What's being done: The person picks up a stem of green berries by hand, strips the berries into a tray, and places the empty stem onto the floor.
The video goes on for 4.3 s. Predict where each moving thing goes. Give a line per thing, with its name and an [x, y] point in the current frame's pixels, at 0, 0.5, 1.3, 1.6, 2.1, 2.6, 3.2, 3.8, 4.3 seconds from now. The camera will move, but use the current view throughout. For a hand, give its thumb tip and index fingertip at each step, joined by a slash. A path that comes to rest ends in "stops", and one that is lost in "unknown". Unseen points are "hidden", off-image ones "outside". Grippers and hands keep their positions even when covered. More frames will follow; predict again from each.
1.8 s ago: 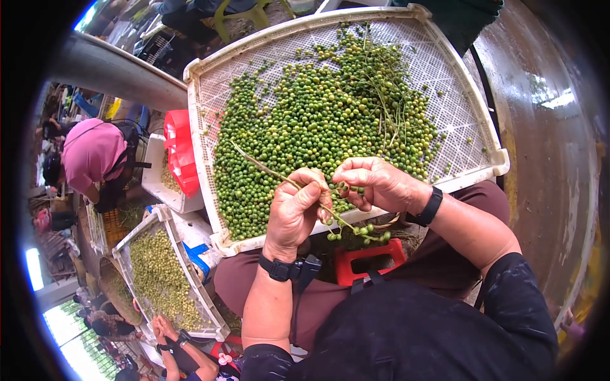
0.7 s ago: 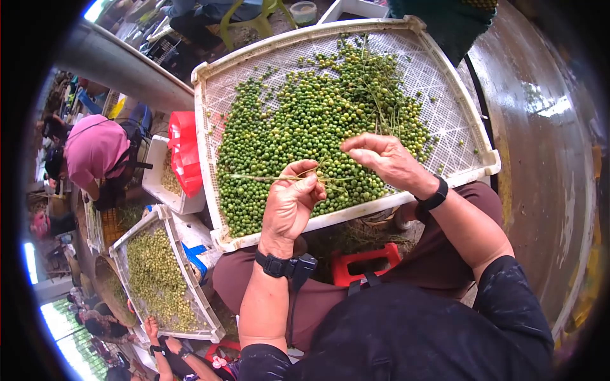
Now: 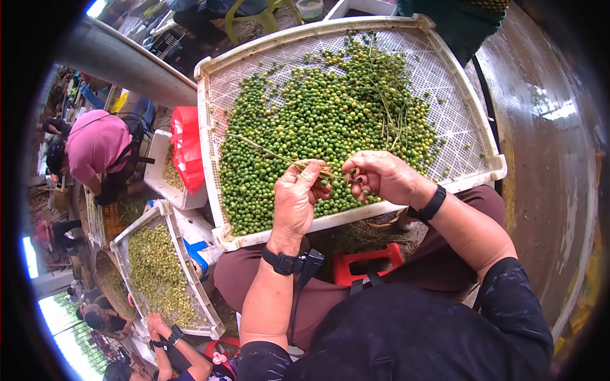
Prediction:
long green berry stem: [294, 162] [289, 163] [286, 163] [319, 159] [324, 162] [317, 169] [303, 163] [287, 161] [286, 163]
left hand: [312, 164]/[319, 163] [310, 162]/[318, 162] [299, 163]/[304, 161] [338, 175]/[339, 169] [341, 179]/[344, 177] [329, 174]/[331, 173] [319, 173]/[319, 167] [305, 167]/[305, 164] [303, 167]/[304, 164]
right hand: [352, 164]/[345, 169] [358, 161]/[355, 161] [359, 155]/[355, 153] [354, 162]/[352, 164] [350, 171]/[351, 174] [354, 171]/[353, 167] [338, 188]/[335, 198] [344, 182]/[338, 185] [347, 179]/[347, 185]

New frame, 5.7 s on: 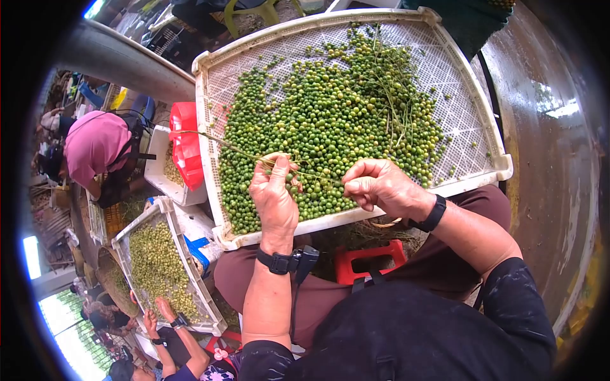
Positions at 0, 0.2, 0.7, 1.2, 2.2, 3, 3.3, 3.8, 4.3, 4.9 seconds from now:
long green berry stem: [267, 161] [261, 162] [266, 160] [267, 161] [283, 164] [282, 164] [285, 165] [287, 163] [289, 161] [315, 176]
left hand: [280, 157]/[280, 154] [270, 155]/[270, 154] [284, 158]/[285, 154] [283, 157]/[285, 154] [311, 161]/[311, 159] [309, 160]/[310, 157] [313, 161]/[311, 159] [297, 158]/[300, 156] [309, 160]/[310, 157] [338, 182]/[341, 181]
right hand: [351, 184]/[348, 184] [360, 175]/[352, 173] [339, 190]/[336, 197] [352, 186]/[345, 180] [361, 159]/[354, 175] [360, 169]/[359, 176] [349, 178]/[349, 187] [368, 155]/[365, 169] [388, 164]/[384, 157] [346, 197]/[353, 191]

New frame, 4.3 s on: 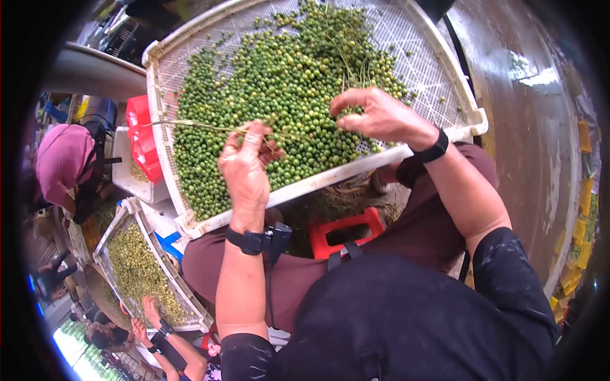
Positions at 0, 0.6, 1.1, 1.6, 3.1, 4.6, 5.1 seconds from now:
long green berry stem: [234, 130] [261, 142] [248, 145] [248, 151] [301, 153] hidden hidden
left hand: [254, 126]/[256, 124] [285, 143]/[290, 144] [273, 140]/[280, 145] [270, 141]/[276, 146] [308, 186]/[310, 180] [314, 208]/[310, 200] [322, 189]/[326, 179]
right hand: [344, 121]/[340, 115] [297, 160]/[306, 154] [325, 154]/[321, 150] [307, 175]/[302, 175] [304, 177]/[310, 180] [369, 124]/[328, 143] [353, 130]/[312, 151]

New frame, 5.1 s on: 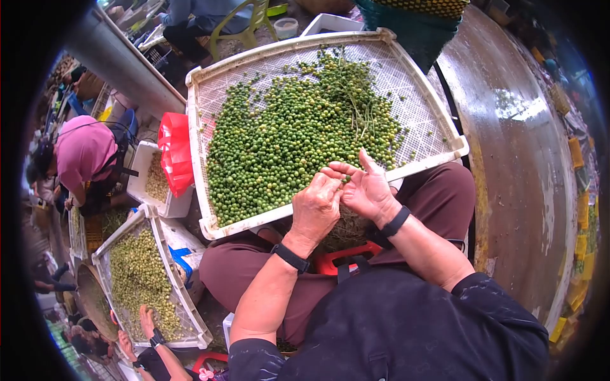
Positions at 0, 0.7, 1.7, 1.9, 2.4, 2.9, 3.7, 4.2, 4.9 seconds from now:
thin green berry stem: hidden hidden hidden hidden hidden hidden [331, 101] [339, 134] [346, 140]
left hand: [339, 190]/[344, 182] [326, 170]/[326, 176] [323, 169]/[325, 174] [319, 166]/[320, 171] [323, 171]/[325, 179] [323, 175]/[325, 184] [356, 217]/[353, 212] [350, 209]/[350, 200] [335, 152]/[325, 139]
right hand: [362, 150]/[331, 164] [334, 169]/[331, 173] [338, 164]/[336, 168] [331, 170]/[328, 177] [331, 179]/[332, 187] [357, 121]/[350, 125] [325, 93]/[328, 95] [330, 124]/[334, 127] [344, 116]/[346, 118]

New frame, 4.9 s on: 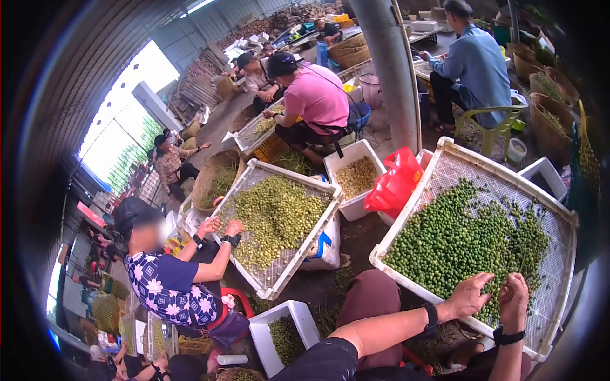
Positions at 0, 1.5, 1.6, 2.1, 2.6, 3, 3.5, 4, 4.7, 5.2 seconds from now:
thin green berry stem: [501, 291] [483, 275] [482, 270] [479, 276] [480, 280] [486, 283] [485, 283] [484, 275] [486, 281] [480, 274]
left hand: [490, 292]/[492, 278] [486, 274]/[487, 275] [485, 273]/[484, 274] [481, 271]/[480, 275] [482, 268]/[481, 271] [491, 283]/[490, 283] [483, 289]/[483, 288] [484, 275]/[483, 276] [486, 280]/[486, 282] [481, 270]/[482, 273]
right hand: [513, 275]/[513, 278] [487, 289]/[480, 290] [492, 283]/[488, 281] [484, 288]/[483, 286] [490, 281]/[488, 280] [490, 283]/[489, 289] [493, 283]/[493, 289] [500, 279]/[495, 279] [491, 285]/[490, 290] [500, 279]/[493, 280]

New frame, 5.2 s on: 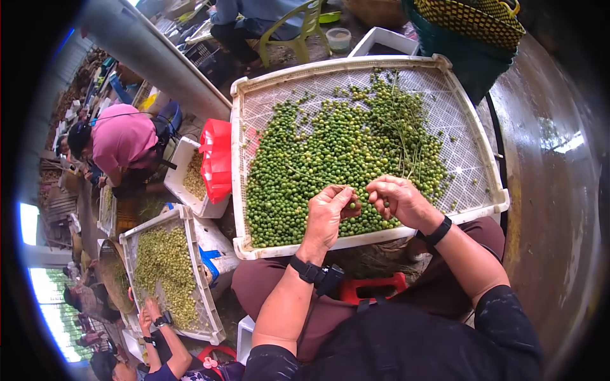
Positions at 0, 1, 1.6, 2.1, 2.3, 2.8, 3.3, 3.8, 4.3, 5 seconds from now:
thin green berry stem: [349, 193] [353, 195] [354, 197] [347, 197] [343, 196] [333, 189] [354, 194] [364, 187] [362, 188] hidden
left hand: [347, 189]/[351, 190] [342, 186]/[347, 188] [343, 186]/[348, 186] [339, 183]/[343, 183] [336, 183]/[340, 179] [329, 185]/[341, 179] [368, 202]/[368, 194] [365, 202]/[365, 199] [376, 208]/[375, 212] [393, 259]/[386, 257]
right hand: [378, 184]/[371, 187] [376, 192]/[377, 193] [368, 201]/[374, 207] [368, 219]/[377, 221] [373, 201]/[379, 205] [377, 195]/[375, 195] [380, 188]/[379, 198] [371, 195]/[372, 206] [383, 196]/[380, 186] [410, 151]/[401, 168]

